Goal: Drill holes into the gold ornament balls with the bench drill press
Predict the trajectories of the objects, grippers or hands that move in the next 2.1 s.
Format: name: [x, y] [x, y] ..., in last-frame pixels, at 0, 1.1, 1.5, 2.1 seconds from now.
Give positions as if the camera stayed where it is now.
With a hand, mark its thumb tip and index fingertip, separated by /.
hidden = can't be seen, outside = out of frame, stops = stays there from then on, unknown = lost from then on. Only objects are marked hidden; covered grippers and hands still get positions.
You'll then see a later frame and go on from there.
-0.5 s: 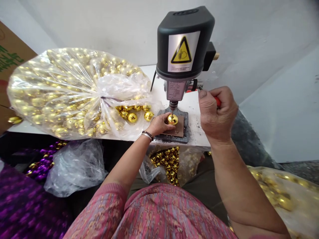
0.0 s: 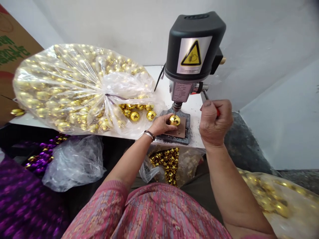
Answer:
gold ornament ball: [151, 116] [154, 115] [157, 117] [172, 120]
drill press lever with red handle: [212, 106] [215, 87] [215, 86] [218, 74]
left hand: [175, 128]/[176, 117] [153, 120]/[155, 110] [159, 120]/[160, 117] [174, 124]/[173, 118]
right hand: [205, 104]/[201, 112] [222, 65]/[216, 89] [217, 60]/[221, 86] [223, 36]/[217, 61]

